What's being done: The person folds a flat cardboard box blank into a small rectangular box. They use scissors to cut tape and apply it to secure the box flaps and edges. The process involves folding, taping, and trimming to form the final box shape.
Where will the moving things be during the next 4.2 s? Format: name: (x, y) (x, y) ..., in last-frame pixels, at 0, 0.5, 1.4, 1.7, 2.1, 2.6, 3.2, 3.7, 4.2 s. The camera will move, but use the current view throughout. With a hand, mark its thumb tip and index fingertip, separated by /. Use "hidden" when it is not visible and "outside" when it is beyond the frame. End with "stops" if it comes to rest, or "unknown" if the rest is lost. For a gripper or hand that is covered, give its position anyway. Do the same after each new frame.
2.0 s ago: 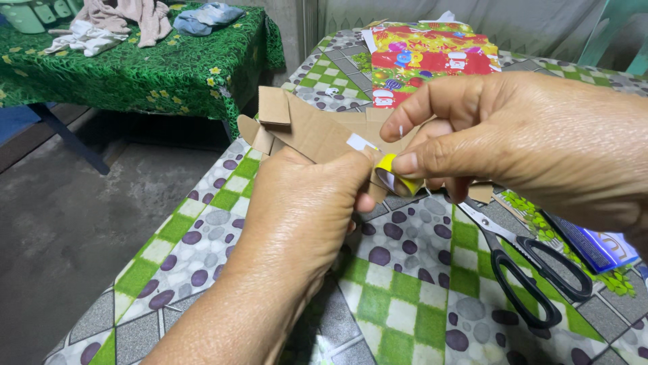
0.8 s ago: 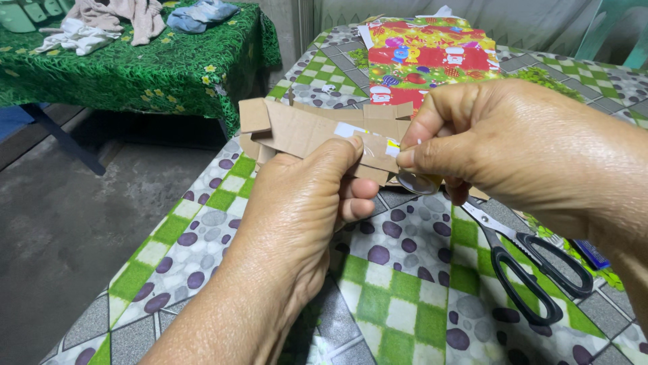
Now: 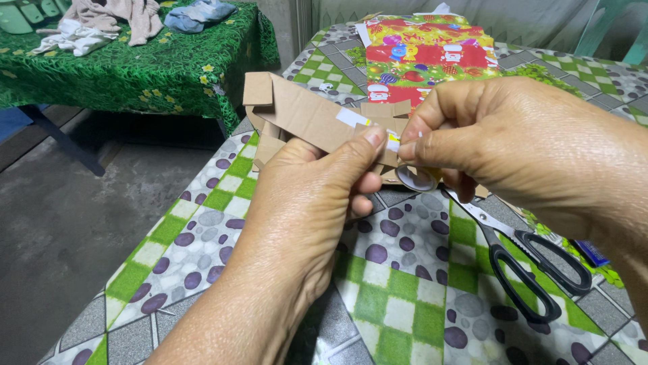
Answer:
small folded cardboard box: (317, 120) (333, 109) (333, 112) (337, 113) (337, 109) (346, 109) (348, 98) (329, 96) (327, 95)
small yellow tape roll: (417, 176) (432, 184) (444, 162) (452, 156) (441, 165) (437, 160) (439, 145) (424, 140) (413, 150)
left hand: (377, 133)/(379, 144) (380, 156)/(376, 159) (365, 156)/(350, 187) (365, 148)/(358, 179) (360, 130)/(365, 163) (354, 134)/(381, 156) (361, 123)/(394, 147) (389, 150)/(397, 179) (383, 132)/(393, 174)
right hand: (401, 149)/(421, 160) (395, 150)/(428, 172) (427, 118)/(429, 137) (438, 109)/(440, 128) (430, 113)/(427, 130) (442, 117)/(435, 131) (445, 99)/(433, 108) (441, 101)/(429, 111) (439, 119)/(411, 130)

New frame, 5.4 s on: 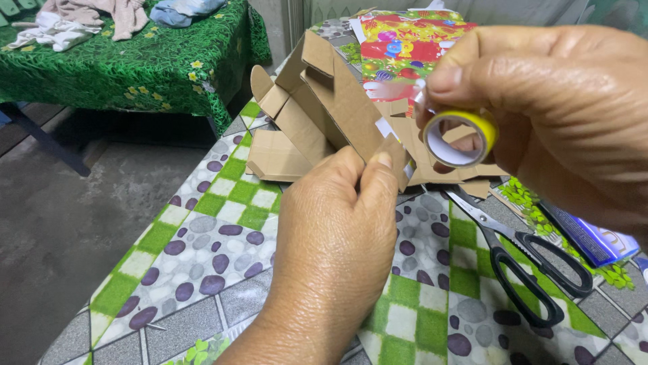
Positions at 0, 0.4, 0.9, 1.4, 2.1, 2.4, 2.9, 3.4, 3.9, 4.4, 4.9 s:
small folded cardboard box: (332, 114) (333, 101) (331, 97) (318, 109) (320, 116) (323, 112) (335, 120) (323, 113) (337, 89) (331, 101) (360, 99)
small yellow tape roll: (460, 138) (452, 156) (446, 168) (442, 173) (413, 194) (415, 194) (434, 193) (414, 173) (419, 173) (402, 182) (408, 182)
left hand: (385, 158)/(380, 191) (397, 155)/(390, 184) (396, 149)/(392, 175) (383, 151)/(388, 184) (367, 126)/(382, 166) (367, 119)/(372, 147) (395, 141)/(397, 159) (376, 127)/(378, 149) (396, 127)/(396, 146) (380, 130)/(384, 140) (390, 126)/(394, 133)
right hand: (455, 76)/(438, 99) (419, 106)/(423, 132) (403, 127)/(409, 154) (400, 132)/(414, 161) (387, 155)/(405, 182) (397, 149)/(397, 168) (409, 150)/(413, 168) (422, 153)/(423, 180) (426, 153)/(424, 181) (414, 171)/(403, 194) (446, 188)/(437, 188)

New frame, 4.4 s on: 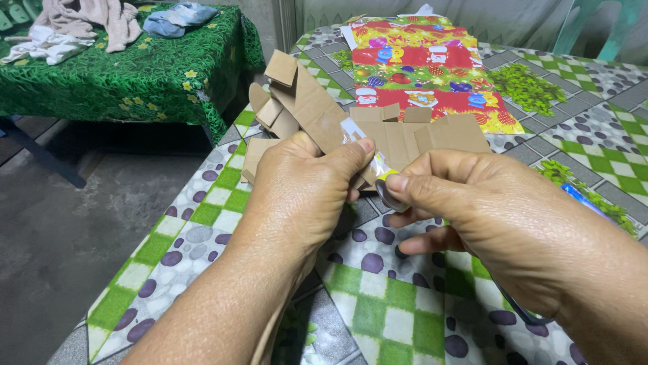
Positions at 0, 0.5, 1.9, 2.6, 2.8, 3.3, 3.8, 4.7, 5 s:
small folded cardboard box: (319, 114) (351, 110) (421, 137) (512, 163) (541, 176) (477, 142) (410, 161) (440, 145) (444, 151)
small yellow tape roll: (392, 190) (398, 189) (364, 137) (440, 159) (460, 169) (373, 114) (331, 140) (344, 157) (344, 164)
black-handled scissors: (524, 310) (524, 310) (524, 310) (501, 251) (514, 279) (562, 340) hidden (490, 283) (459, 260)
left hand: (368, 140)/(372, 149) (378, 136)/(382, 141) (375, 146)/(369, 161) (453, 165)/(446, 187) (477, 176)/(467, 198) (372, 102)/(371, 118) (334, 131)/(332, 146) (347, 138)/(337, 171) (349, 148)/(337, 178)
right hand: (403, 179)/(393, 201) (435, 195)/(427, 194) (465, 240)/(468, 243) (494, 280)/(505, 246) (496, 282)/(504, 236) (507, 305)/(475, 290) (513, 238)/(453, 261) (449, 224)/(408, 241) (438, 227)/(398, 237)

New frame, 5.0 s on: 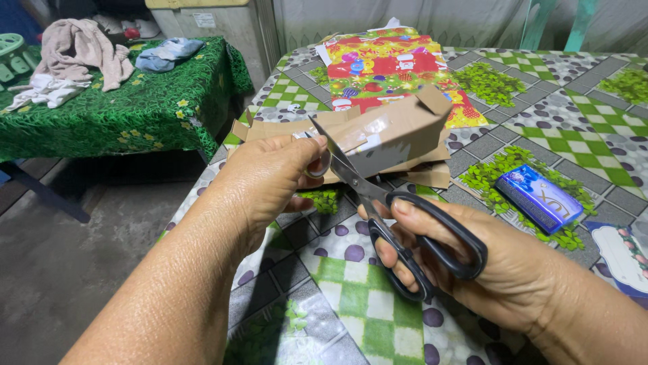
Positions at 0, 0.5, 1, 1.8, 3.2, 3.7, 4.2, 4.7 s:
small folded cardboard box: (390, 135) (391, 225) stops
small yellow tape roll: (318, 160) (313, 161) (333, 147) (388, 136) (388, 141) (385, 144) (389, 151) (383, 155)
black-handled scissors: (385, 208) (401, 217) (456, 198) (448, 201) hidden hidden hidden hidden
left hand: (320, 146)/(314, 173) (317, 155)/(316, 178) (326, 157)/(343, 157) (388, 157)/(400, 146) (384, 144)/(377, 130) (384, 152)/(379, 131) (384, 154)/(377, 144) (380, 161)/(378, 140)
right hand: (402, 203)/(373, 219) (410, 216)/(401, 239) (458, 216)/(475, 187) (459, 225)/(468, 200) (402, 152)/(404, 147) (401, 161)/(407, 156) (400, 168)/(405, 163) (399, 172)/(404, 168)

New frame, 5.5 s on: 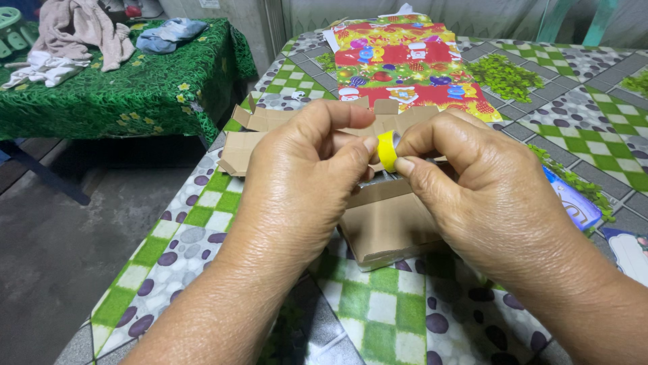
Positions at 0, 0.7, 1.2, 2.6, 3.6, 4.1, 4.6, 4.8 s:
small yellow tape roll: (389, 151) (383, 170) (383, 179) (366, 193) (378, 189) (380, 162) (387, 163) (381, 161)
left hand: (373, 145)/(371, 128) (374, 153)/(361, 151) (367, 163)/(355, 166) (354, 157)/(348, 179) (342, 156)/(333, 178) (330, 146)/(320, 153) (344, 191)/(317, 192) (341, 198)/(328, 193)
right hand: (404, 166)/(411, 165) (398, 178)/(401, 176) (395, 184)/(399, 182) (380, 192)/(370, 165) (375, 184)/(376, 186) (372, 149)/(374, 156) (379, 152)/(379, 157) (387, 145)/(383, 144)

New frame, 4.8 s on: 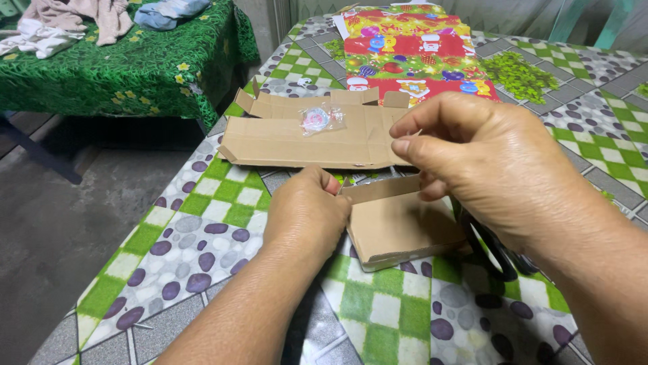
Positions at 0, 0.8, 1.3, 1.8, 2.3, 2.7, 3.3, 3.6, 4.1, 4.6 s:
small folded cardboard box: (403, 223) (354, 218) (361, 229) (385, 244) (332, 212) (329, 210) (338, 214) (334, 209) (340, 227) (341, 216)
small yellow tape roll: (394, 162) (368, 151) (367, 168) (367, 167) (374, 178) (378, 165) (360, 172) (377, 143) (365, 169) (391, 145)
left hand: (346, 198)/(333, 192) (306, 195)/(297, 186) (325, 207)/(312, 180) (341, 227)/(336, 199) (270, 180)/(277, 172) (266, 175)/(286, 160) (281, 176)/(281, 166) (276, 171)/(274, 159) (297, 191)/(286, 187) (342, 191)/(328, 187)
right hand: (402, 146)/(397, 144) (365, 128)/(363, 124) (366, 147)/(358, 145) (370, 145)/(362, 147) (375, 159)/(365, 161) (383, 142)/(373, 144) (368, 151)/(356, 151) (391, 118)/(380, 117) (361, 139)/(350, 156) (363, 118)/(375, 142)

